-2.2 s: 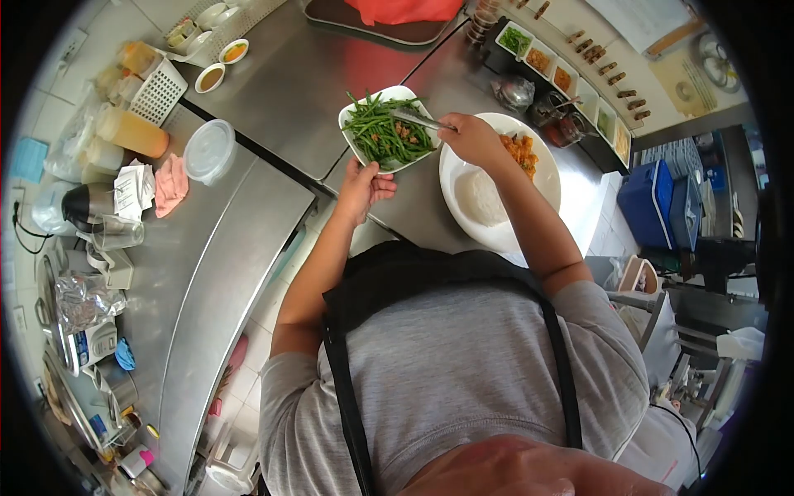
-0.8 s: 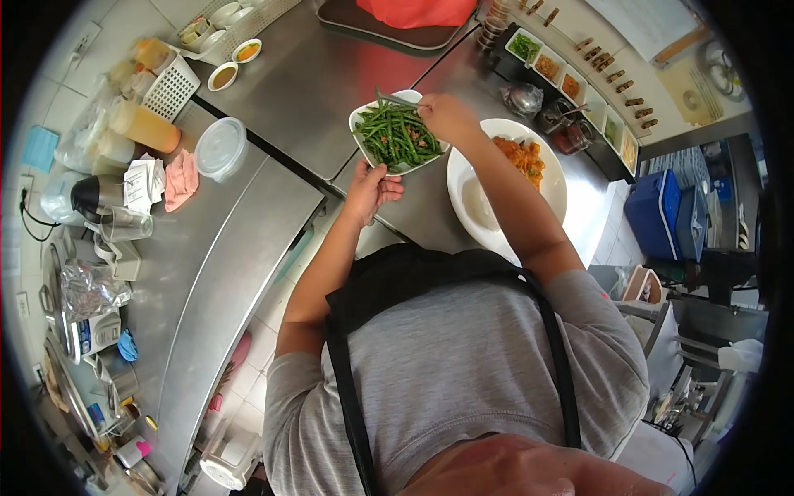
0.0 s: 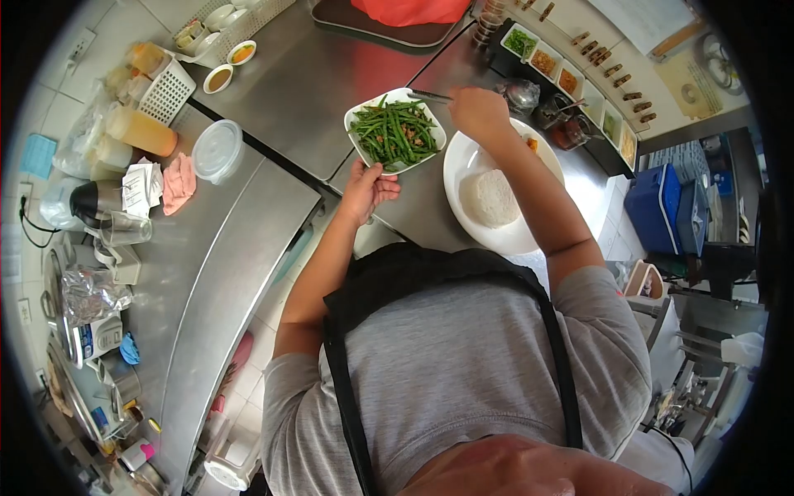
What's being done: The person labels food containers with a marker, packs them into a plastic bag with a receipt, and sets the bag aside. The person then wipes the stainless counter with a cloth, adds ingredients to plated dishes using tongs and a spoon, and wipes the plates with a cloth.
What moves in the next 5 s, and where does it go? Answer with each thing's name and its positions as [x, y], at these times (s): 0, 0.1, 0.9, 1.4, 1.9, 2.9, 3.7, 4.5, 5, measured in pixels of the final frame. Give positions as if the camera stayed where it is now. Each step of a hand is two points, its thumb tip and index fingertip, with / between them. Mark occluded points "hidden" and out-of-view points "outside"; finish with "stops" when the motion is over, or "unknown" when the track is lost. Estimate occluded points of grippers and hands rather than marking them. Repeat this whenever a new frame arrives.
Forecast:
square white dish of green beans: [395, 130] [395, 130] [395, 131] [396, 132] [392, 131] [395, 130] [395, 131] [268, 190] [196, 268]
metal tongs: [433, 97] [434, 99] [429, 113] [440, 144] [408, 158] [389, 105] [621, 131] hidden hidden
left hand: [378, 164]/[378, 160] [378, 163]/[377, 160] [378, 163]/[377, 159] [378, 164]/[378, 159] [378, 162]/[378, 158] [377, 163]/[378, 159] [373, 160]/[384, 162] [265, 228]/[266, 221] [197, 302]/[197, 288]
right hand: [453, 104]/[457, 103] [454, 106]/[457, 104] [455, 116]/[454, 117] [470, 131]/[471, 132] [441, 148]/[436, 145] [411, 111]/[412, 104] [620, 140]/[623, 143] [507, 70]/[505, 49] [183, 177]/[190, 178]

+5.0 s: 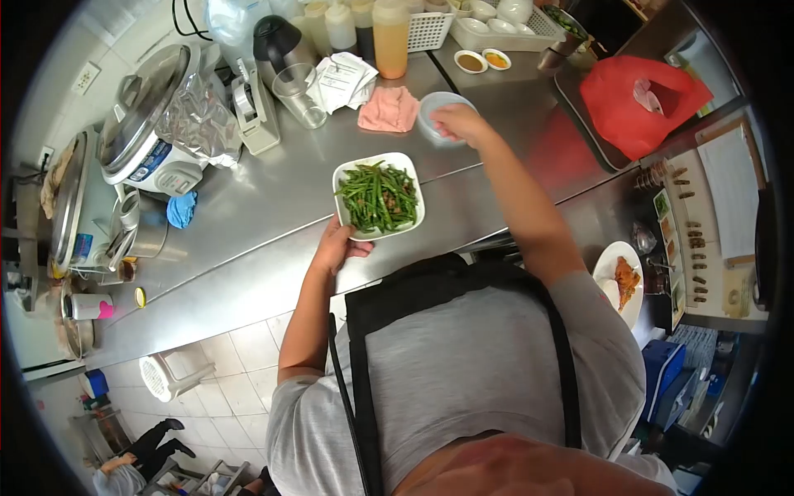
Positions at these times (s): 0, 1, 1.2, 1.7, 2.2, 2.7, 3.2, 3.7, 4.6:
pink cloth: [388, 109] [422, 129] [418, 154] [404, 138] [393, 136] [402, 129] stops
left hand: [354, 226]/[357, 212] [339, 224]/[348, 208] [336, 216]/[345, 206] [334, 217]/[344, 208] [335, 217]/[345, 206] [337, 170]/[339, 174] [347, 167]/[346, 170] [341, 173]/[341, 177] [366, 172]/[360, 175]
right hand: [433, 116]/[434, 121] [425, 87]/[426, 89] [381, 142]/[383, 141] [361, 164]/[361, 160] [344, 169]/[348, 165] [374, 158]/[377, 153] [377, 160]/[379, 160] [384, 157]/[387, 157] [392, 155]/[400, 155]

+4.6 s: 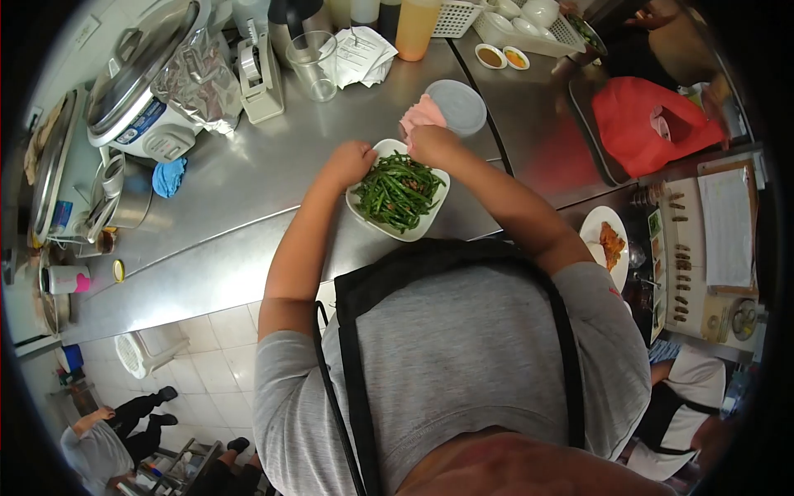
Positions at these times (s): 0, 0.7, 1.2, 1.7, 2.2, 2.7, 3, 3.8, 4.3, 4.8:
square white dish of green beans: [397, 190] [398, 188] [398, 182] [398, 181] [398, 176] [401, 176] [405, 172] [405, 164] [439, 164] [479, 138]
pink cloth: [422, 118] [427, 127] [424, 118] [427, 121] [431, 126] [436, 129] [457, 145] [467, 158] [486, 176] [471, 208]
left hand: [376, 155]/[368, 156] [363, 149]/[358, 157] [359, 150]/[353, 157] [353, 152]/[348, 161] [348, 158]/[348, 165] [355, 172]/[359, 177] [370, 191]/[377, 188] [379, 193]/[380, 179] [414, 196]/[414, 179] [458, 165]/[460, 148]
right hand: [407, 141]/[414, 141] [426, 141]/[433, 139] [429, 147]/[424, 147] [432, 152]/[422, 150] [443, 151]/[432, 149] [465, 161]/[453, 160] [469, 151]/[459, 149] [484, 166]/[480, 153] [493, 155]/[484, 152] [489, 175]/[478, 168]

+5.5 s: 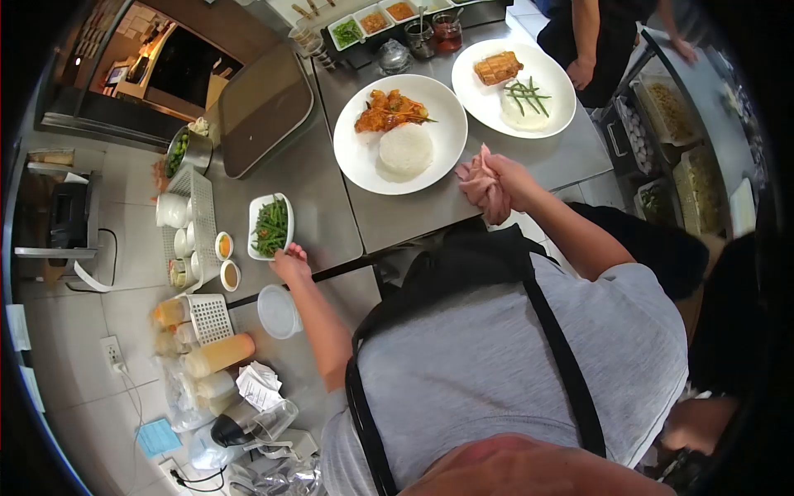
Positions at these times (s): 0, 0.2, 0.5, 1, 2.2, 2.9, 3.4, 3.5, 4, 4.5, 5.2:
square white dish of green beans: [270, 227] [260, 210] stops
pink cloth: [483, 187] [476, 176] [472, 172] [436, 176] [420, 145] [432, 178] [403, 148] [398, 143] [377, 122] [365, 113] [374, 125]
round white plate of rice and saucy meat: [399, 134] [399, 134] [397, 133] [349, 165] [344, 171] [353, 169] [369, 160] [366, 161] [368, 182] stops
left hand: [279, 248]/[282, 244] [280, 225]/[292, 219] [346, 167]/[351, 167] [318, 214]/[321, 213] [303, 214]/[311, 213] [341, 219]/[360, 215] [309, 194]/[322, 192] [309, 198]/[321, 195] [333, 232]/[351, 233] [309, 202]/[311, 202] [307, 201]/[314, 201]
right hand: [483, 153]/[472, 164] [477, 137]/[468, 147] [456, 135]/[455, 144] [402, 144]/[406, 154] [395, 140]/[390, 137] [409, 179]/[406, 172] [392, 110]/[393, 110] [385, 111]/[387, 111] [378, 120]/[378, 123] [373, 111]/[370, 111] [377, 127]/[373, 123]

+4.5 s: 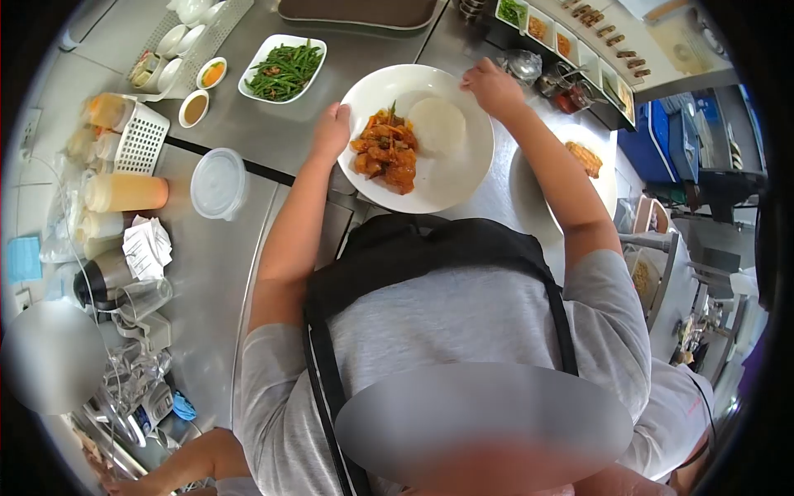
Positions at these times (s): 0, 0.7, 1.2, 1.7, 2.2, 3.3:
pink cloth: [469, 83] [469, 101] [469, 175] [470, 174] [465, 173] [418, 182]
round white plate of rice and saucy meat: [414, 139] [414, 140] [414, 139] [414, 140] [415, 138] [386, 101]
left hand: [344, 104]/[341, 103] [346, 103]/[347, 106] [345, 104]/[347, 109] [346, 103]/[348, 111] [346, 105]/[351, 111] [302, 96]/[318, 101]
right hand: [478, 89]/[474, 86] [471, 106]/[470, 98] [468, 170]/[471, 155] [427, 188]/[431, 178] [463, 184]/[464, 175] [430, 150]/[424, 145]

